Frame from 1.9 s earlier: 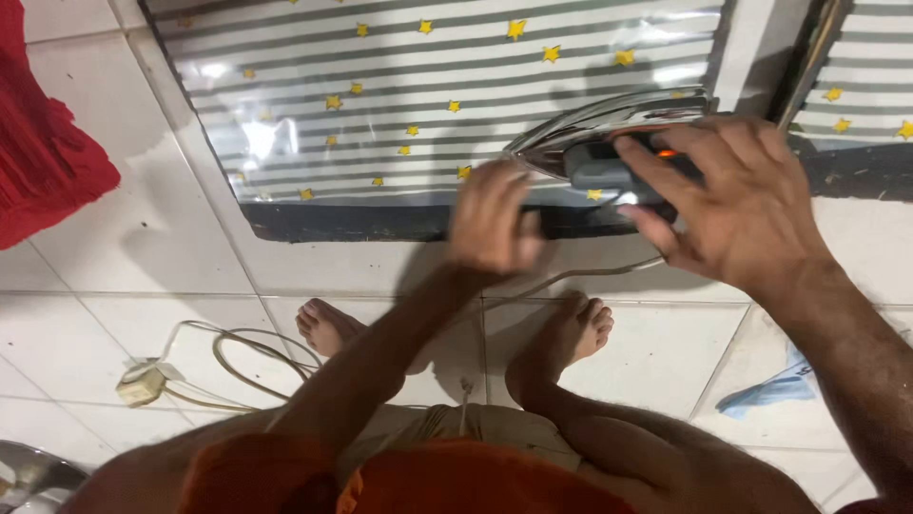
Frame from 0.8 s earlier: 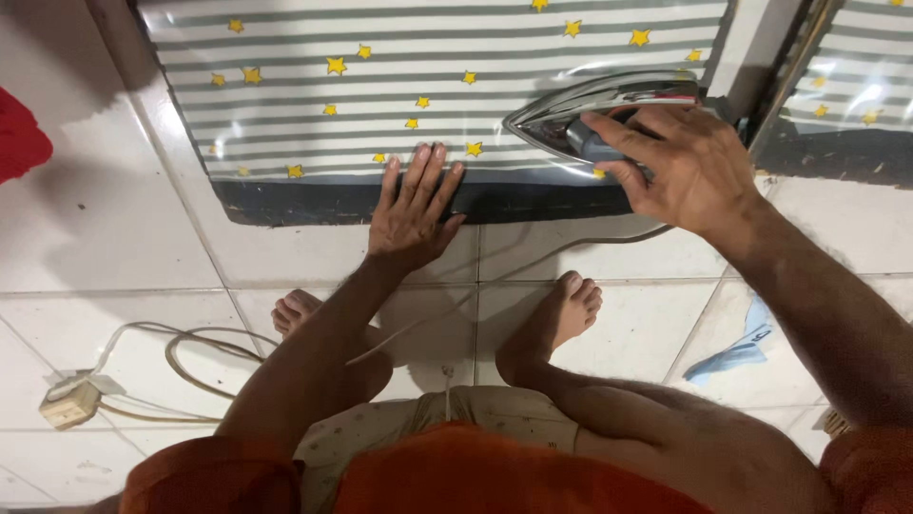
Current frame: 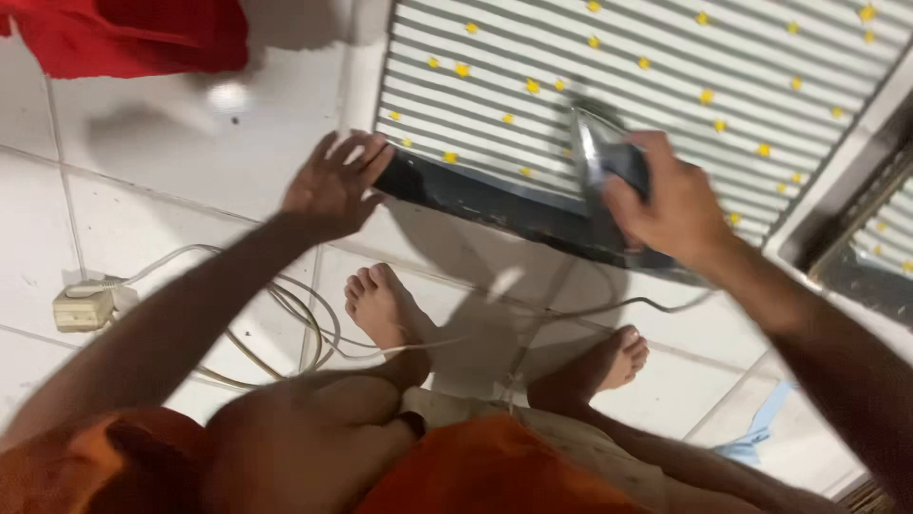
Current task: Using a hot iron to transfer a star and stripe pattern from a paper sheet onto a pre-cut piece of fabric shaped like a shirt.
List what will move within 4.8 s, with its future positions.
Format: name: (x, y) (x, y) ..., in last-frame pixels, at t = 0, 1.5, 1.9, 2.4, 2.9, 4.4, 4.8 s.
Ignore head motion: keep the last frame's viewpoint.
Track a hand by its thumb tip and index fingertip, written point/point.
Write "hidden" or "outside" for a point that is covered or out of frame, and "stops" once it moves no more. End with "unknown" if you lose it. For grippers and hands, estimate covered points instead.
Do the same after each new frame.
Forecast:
corded electric iron with grey handle: (613, 174) outside outside (507, 8) (552, 34) (598, 50) (597, 49)
left hand: (386, 201)/(396, 149) (388, 118)/(399, 76) (418, 126)/(407, 65) (417, 121)/(408, 68) (416, 120)/(404, 64) (484, 131)/(458, 38) (493, 110)/(472, 35)
right hand: (612, 184)/(624, 144) outside outside outside (535, 9)/outside (588, 22)/outside (595, 20)/outside

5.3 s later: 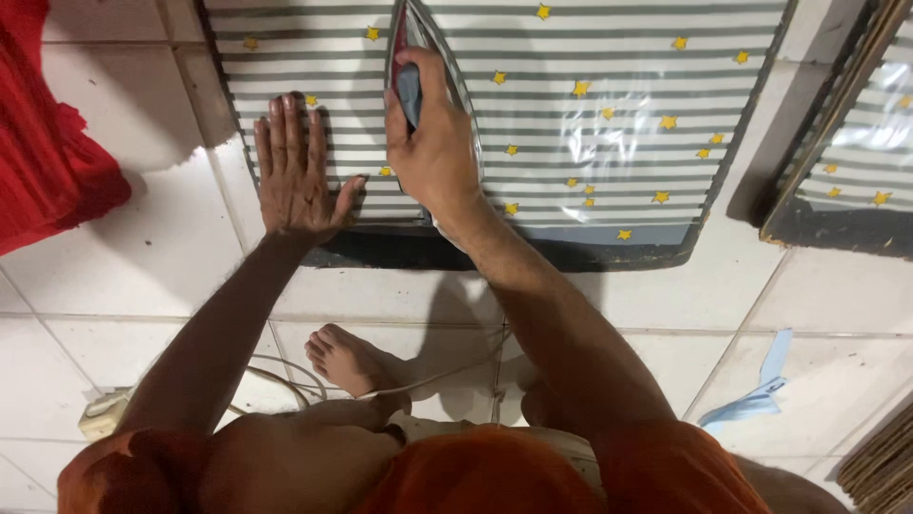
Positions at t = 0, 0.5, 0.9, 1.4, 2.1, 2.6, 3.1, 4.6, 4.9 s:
corded electric iron with grey handle: (428, 111) (397, 138) (423, 127) (410, 121) (502, 118) (569, 114) (572, 107) (757, 106) (745, 17)
left hand: (364, 177)/(316, 112) (359, 184)/(313, 116) (346, 188)/(303, 118) (338, 191)/(296, 118) (351, 181)/(309, 108) (356, 171)/(308, 108) (397, 147)/(347, 86) (407, 136)/(357, 85) (410, 142)/(354, 86)
right hand: (389, 96)/(400, 65) (383, 100)/(394, 78) (410, 98)/(454, 22) (407, 81)/(430, 57) (506, 74)/(548, 29) (576, 70)/(618, 50) (559, 88)/(578, 63) (787, 75)/(811, 64) outside

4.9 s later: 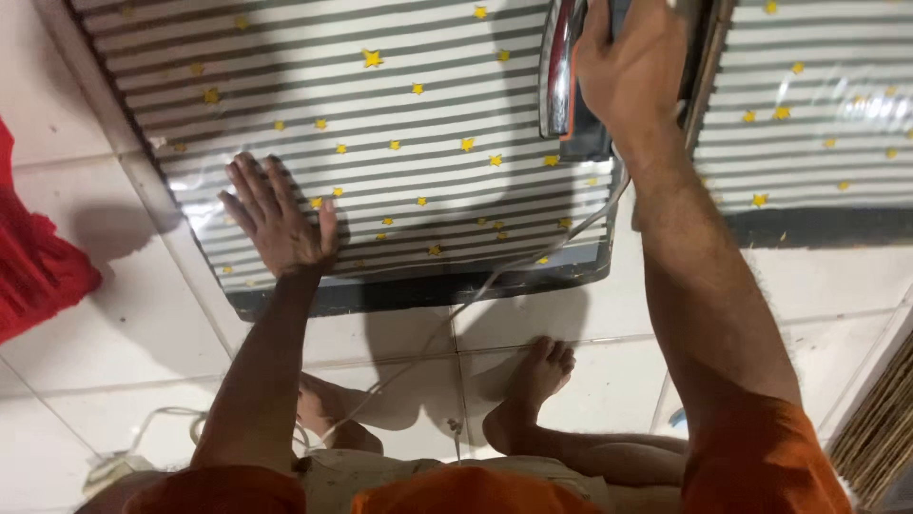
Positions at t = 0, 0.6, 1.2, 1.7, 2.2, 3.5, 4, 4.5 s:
corded electric iron with grey handle: (582, 60) (545, 12) (540, 12) (513, 15) (485, 19) (360, 39) (368, 42) (322, 36)
left hand: (327, 199)/(267, 159) (323, 200)/(264, 161) (319, 200)/(260, 160) (317, 199)/(258, 159) (320, 199)/(261, 159) (299, 211)/(237, 167) (268, 246)/(217, 220) (263, 250)/(214, 223)

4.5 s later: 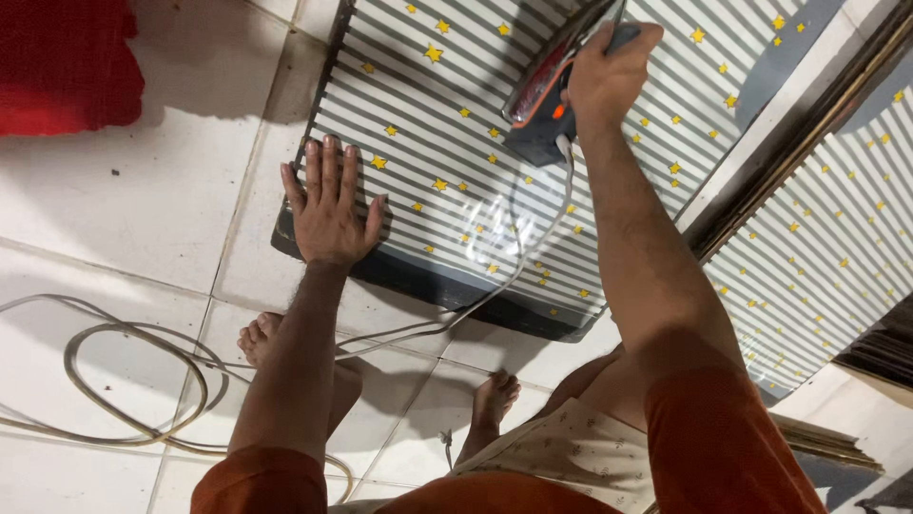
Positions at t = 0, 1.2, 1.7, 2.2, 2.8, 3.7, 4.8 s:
corded electric iron with grey handle: (562, 86) (540, 53) (488, 41) (447, 29) (449, 27) (401, 39) outside
right hand: (612, 27)/(624, 33) outside outside outside outside outside outside

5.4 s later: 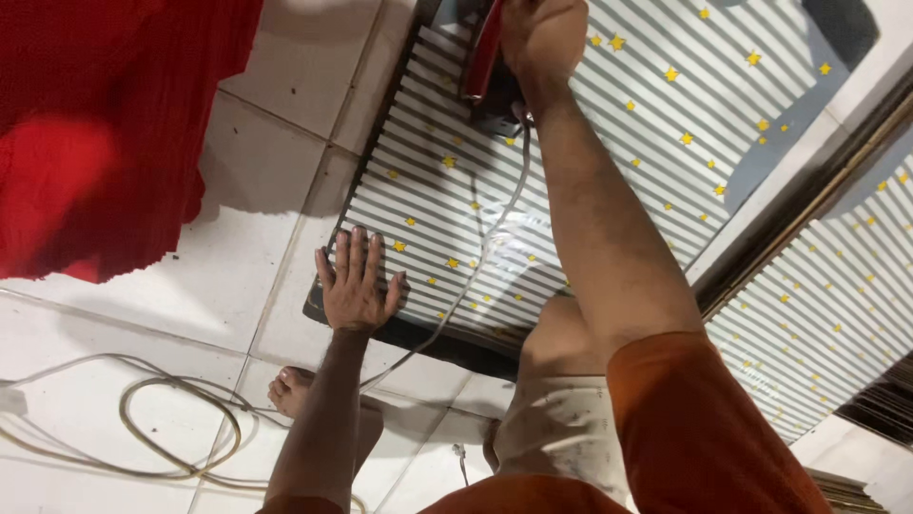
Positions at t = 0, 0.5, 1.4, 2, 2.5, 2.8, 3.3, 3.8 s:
corded electric iron with grey handle: (502, 54) (492, 54) (550, 64) (576, 89) (626, 113) (638, 128) (638, 129) (688, 164)
left hand: (399, 272)/(375, 233) (405, 218)/(378, 185) (457, 174)/(416, 124) (456, 175)/(417, 125) (459, 179)/(419, 128) (461, 178)/(420, 127) stops
right hand: outside/(526, 19) (529, 6)/(533, 14) (556, 20)/(571, 16) (581, 64)/(624, 41) (642, 77)/(659, 72) (664, 91)/(684, 88) (665, 95)/(693, 89) (714, 136)/(732, 139)

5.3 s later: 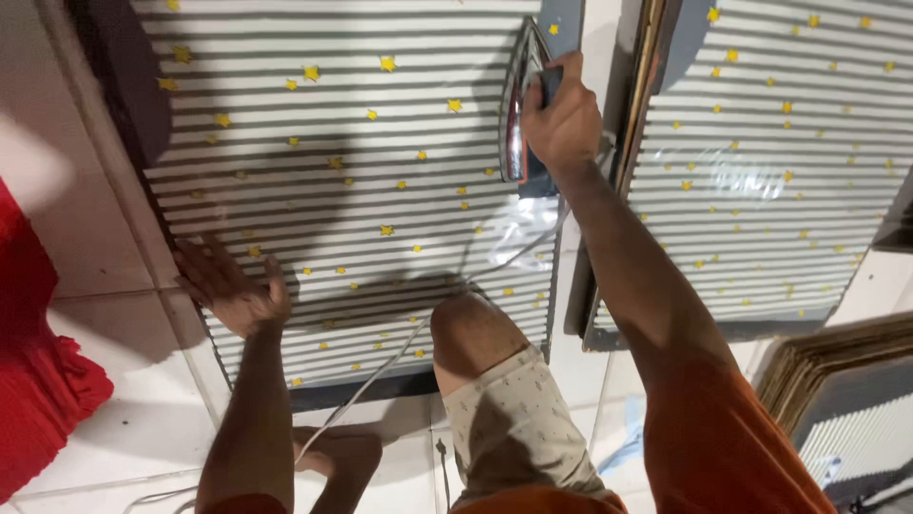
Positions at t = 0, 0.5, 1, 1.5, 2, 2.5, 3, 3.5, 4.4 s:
corded electric iron with grey handle: (532, 114) (530, 113) (477, 83) (453, 10) (454, 14) (389, 60) (394, 57) (361, 69) (303, 45)
left hand: (267, 251)/(201, 233) (272, 251)/(203, 230) (261, 252)/(195, 230) (248, 254)/(184, 232) stops
right hand: (539, 74)/(553, 64) (543, 77)/(558, 67) (490, 38)/(507, 31) outside outside (377, 6)/outside (384, 2)/outside (349, 13)/(368, 7) outside

